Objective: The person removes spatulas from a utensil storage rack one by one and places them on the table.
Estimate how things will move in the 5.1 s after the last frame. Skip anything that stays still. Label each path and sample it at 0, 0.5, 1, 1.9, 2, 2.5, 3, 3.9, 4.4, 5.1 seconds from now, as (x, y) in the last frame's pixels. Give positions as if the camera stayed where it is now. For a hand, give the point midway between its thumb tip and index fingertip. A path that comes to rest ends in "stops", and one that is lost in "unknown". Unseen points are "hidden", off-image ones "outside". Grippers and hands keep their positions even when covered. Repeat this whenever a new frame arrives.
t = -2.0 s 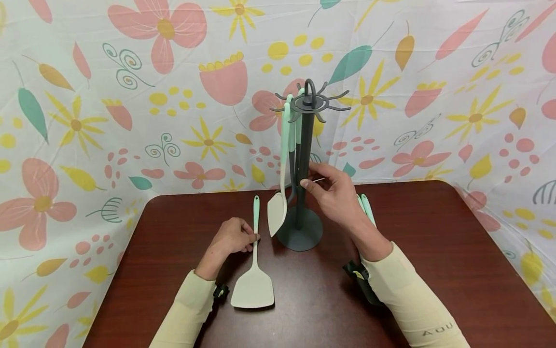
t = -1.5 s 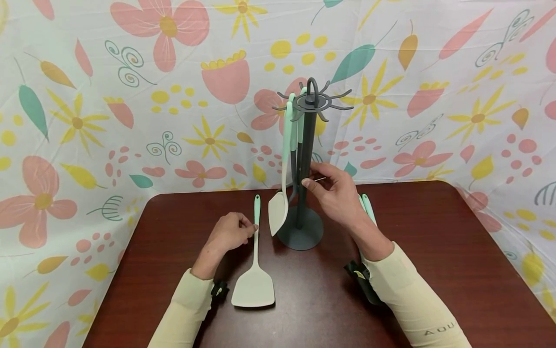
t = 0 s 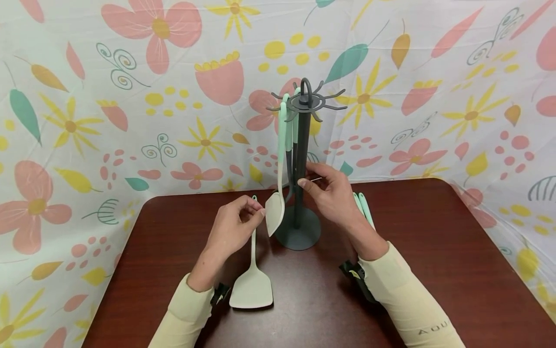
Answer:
white spatula with mint handle: (281, 172) (281, 172) (281, 172) (281, 173) (281, 173) (281, 174) (278, 174) (271, 175) (265, 176) (259, 182)
left hand: (273, 211) (279, 199) (287, 188) (291, 191) (291, 191) (291, 193) (289, 193) (284, 193) (280, 195) (272, 202)

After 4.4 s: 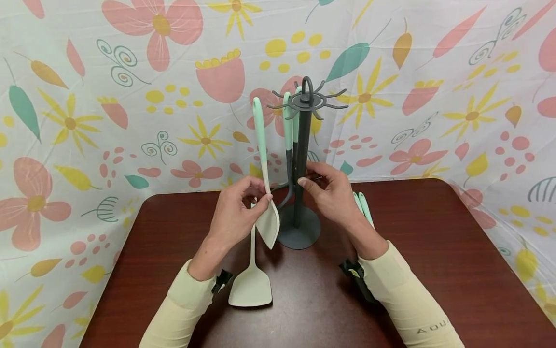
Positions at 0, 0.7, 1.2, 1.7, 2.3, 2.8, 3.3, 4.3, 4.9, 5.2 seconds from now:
white spatula with mint handle: (265, 175) (258, 181) (254, 185) (248, 192) (247, 204) (246, 209) (247, 215) (247, 226) (245, 234) (245, 236)
left hand: (280, 194) (271, 200) (266, 204) (260, 209) (257, 218) (257, 223) (257, 228) (256, 236) (255, 242) (254, 245)

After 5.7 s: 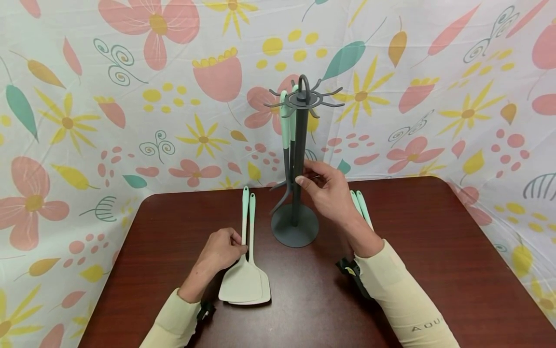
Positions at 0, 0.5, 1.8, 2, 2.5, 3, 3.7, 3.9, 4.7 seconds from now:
left hand: (253, 247) (253, 249) (252, 247) (251, 242) (256, 223) (263, 207) (279, 183) (281, 180) (293, 168)

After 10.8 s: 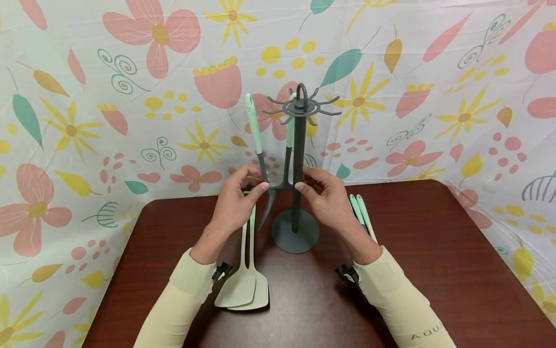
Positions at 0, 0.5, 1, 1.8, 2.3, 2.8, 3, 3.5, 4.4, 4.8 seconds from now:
gray spatula with mint handle: (262, 166) (259, 173) (250, 177) (237, 187) (228, 194) (224, 205) (225, 208) (225, 220) (229, 236) (231, 241)
left hand: (275, 182) (271, 188) (264, 193) (251, 201) (241, 208) (237, 218) (237, 221) (236, 232) (238, 244) (240, 248)

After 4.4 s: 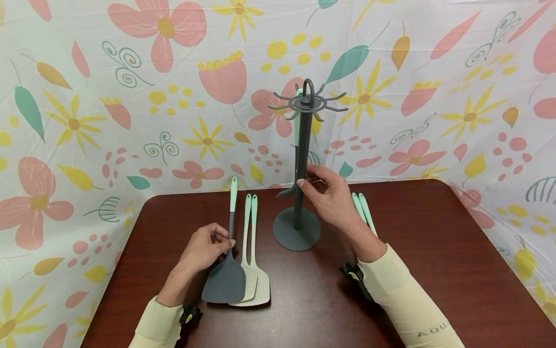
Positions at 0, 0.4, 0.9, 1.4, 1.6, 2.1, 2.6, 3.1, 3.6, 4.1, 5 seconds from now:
gray spatula with mint handle: (231, 232) (233, 238) (235, 241) stops
left hand: (240, 240) (242, 245) (244, 248) (246, 248) (246, 249) (247, 250) (246, 250) (245, 249) (247, 239) (258, 223) (279, 190)

